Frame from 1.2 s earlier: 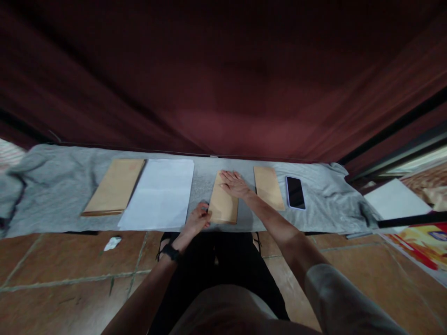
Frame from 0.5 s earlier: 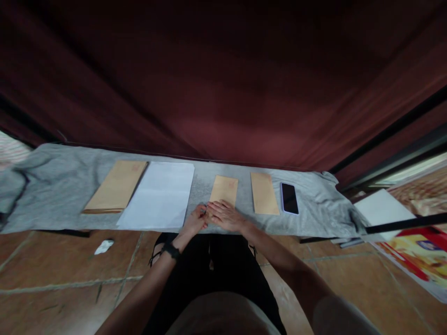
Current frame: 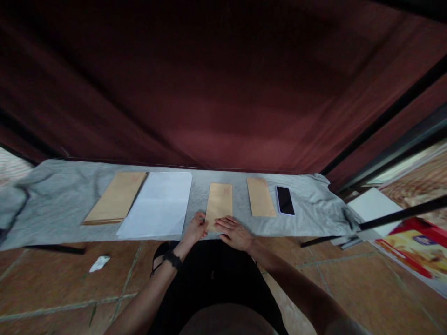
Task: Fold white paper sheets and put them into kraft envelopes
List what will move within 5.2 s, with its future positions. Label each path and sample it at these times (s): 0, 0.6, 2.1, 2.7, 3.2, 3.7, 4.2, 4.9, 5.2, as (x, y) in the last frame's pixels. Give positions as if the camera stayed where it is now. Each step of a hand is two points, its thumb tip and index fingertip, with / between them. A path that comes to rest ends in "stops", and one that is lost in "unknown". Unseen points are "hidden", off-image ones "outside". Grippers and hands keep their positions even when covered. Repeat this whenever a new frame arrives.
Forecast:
kraft envelope: (219, 207) (219, 207) (219, 207) (220, 206) (221, 202) (227, 199) (223, 202) stops
left hand: (211, 221)/(207, 219) (223, 194)/(225, 185) (217, 245)/(220, 230) (212, 228)/(214, 223) (217, 220)/(212, 210) (220, 212)/(218, 216) (220, 221)/(215, 221) (229, 193)/(229, 184) (231, 197)/(234, 189)
right hand: (220, 237)/(212, 228) (224, 233)/(218, 228) (217, 236)/(214, 224) (223, 232)/(223, 223) (220, 230)/(222, 222) (230, 212)/(222, 214) (228, 223)/(224, 217) (231, 232)/(227, 219) (232, 231)/(227, 223)

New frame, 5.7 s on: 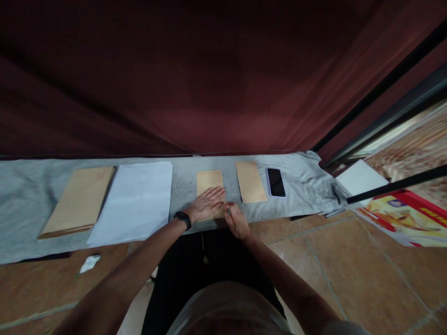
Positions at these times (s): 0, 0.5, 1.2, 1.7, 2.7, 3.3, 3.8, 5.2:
left hand: (222, 205)/(226, 194) (218, 235)/(222, 217) (216, 237)/(224, 217) (215, 235)/(220, 222) (211, 221)/(213, 207) (223, 183)/(222, 172) (222, 200)/(224, 189) (222, 231)/(224, 215)
right hand: (227, 214)/(221, 208) (223, 213)/(217, 207) (207, 180)/(206, 171) (208, 215)/(202, 206) (226, 228)/(220, 215) (226, 228)/(219, 214) (227, 228)/(219, 215) (213, 186)/(217, 176)

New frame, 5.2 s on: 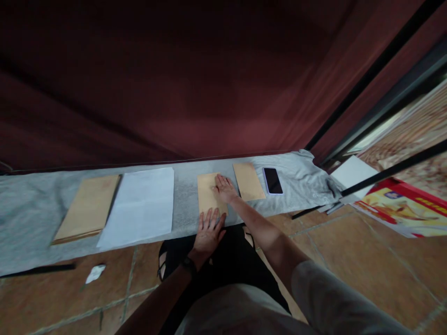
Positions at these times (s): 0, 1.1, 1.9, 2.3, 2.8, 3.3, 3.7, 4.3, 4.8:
left hand: (224, 230)/(225, 215) (218, 218)/(221, 213) (222, 188)/(222, 179) (225, 206)/(226, 195) (226, 231)/(225, 212) (223, 237)/(222, 218) (224, 237)/(224, 215) (226, 238)/(225, 215) (219, 223)/(222, 213)
right hand: (213, 188)/(216, 178) (230, 228)/(222, 220) (229, 224)/(221, 216) (230, 224)/(222, 217) (231, 222)/(223, 217) (219, 219)/(214, 211) (220, 200)/(216, 192) (218, 200)/(215, 189) (226, 218)/(221, 209)

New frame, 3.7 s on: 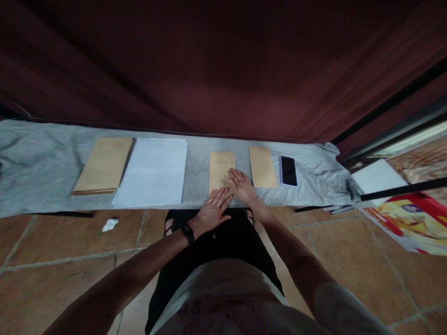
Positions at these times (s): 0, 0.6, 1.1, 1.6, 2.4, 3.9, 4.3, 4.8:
left hand: (230, 216)/(233, 196) (232, 218)/(233, 196) (227, 203)/(230, 194) (229, 196)/(232, 194) (214, 190)/(212, 189) (228, 169)/(231, 159) (229, 190)/(233, 181) unknown
right hand: (231, 181)/(227, 172) (229, 180)/(227, 169) (235, 199)/(231, 190) (238, 192)/(232, 190) (236, 191)/(234, 182) (225, 204)/(222, 193) stops

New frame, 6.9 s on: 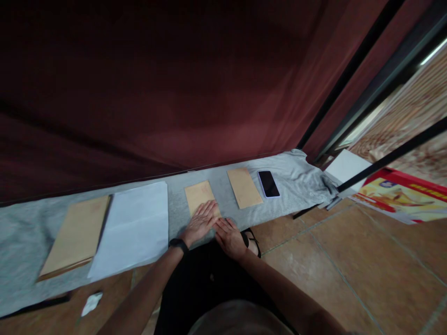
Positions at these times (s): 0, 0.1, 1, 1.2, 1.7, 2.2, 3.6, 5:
kraft envelope: (203, 203) (203, 203) (203, 203) (203, 203) (203, 205) (215, 195) (213, 208) (215, 205)
left hand: (216, 218)/(217, 205) (216, 225)/(217, 211) (204, 236)/(200, 225) (203, 231)/(199, 221) (202, 224)/(196, 211) (211, 217)/(206, 208) (220, 194)/(218, 184) (226, 243)/(223, 221)
right hand: (215, 236)/(211, 225) (216, 236)/(212, 226) (218, 236)/(215, 222) (218, 235)/(215, 222) (215, 234)/(213, 221) (221, 213)/(218, 221) (225, 238)/(218, 223) (233, 225)/(230, 215)

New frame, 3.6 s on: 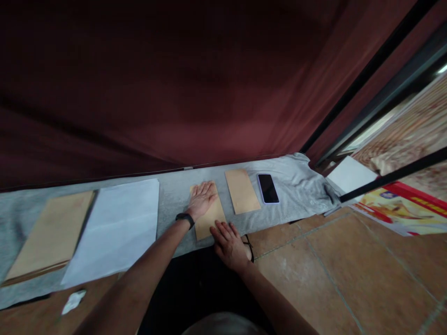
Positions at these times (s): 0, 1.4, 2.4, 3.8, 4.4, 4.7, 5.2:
kraft envelope: (207, 210) (209, 208) (223, 192) (242, 190) stops
left hand: (215, 196)/(214, 185) (218, 250)/(216, 227) (212, 223)/(208, 212) (235, 211)/(234, 211) (237, 214)/(238, 208) (238, 214)/(239, 210) (237, 214)/(240, 212)
right hand: (218, 245)/(211, 229) (227, 231)/(224, 220) (239, 212)/(240, 211) (257, 204)/(259, 203) (258, 209)/(259, 204) stops

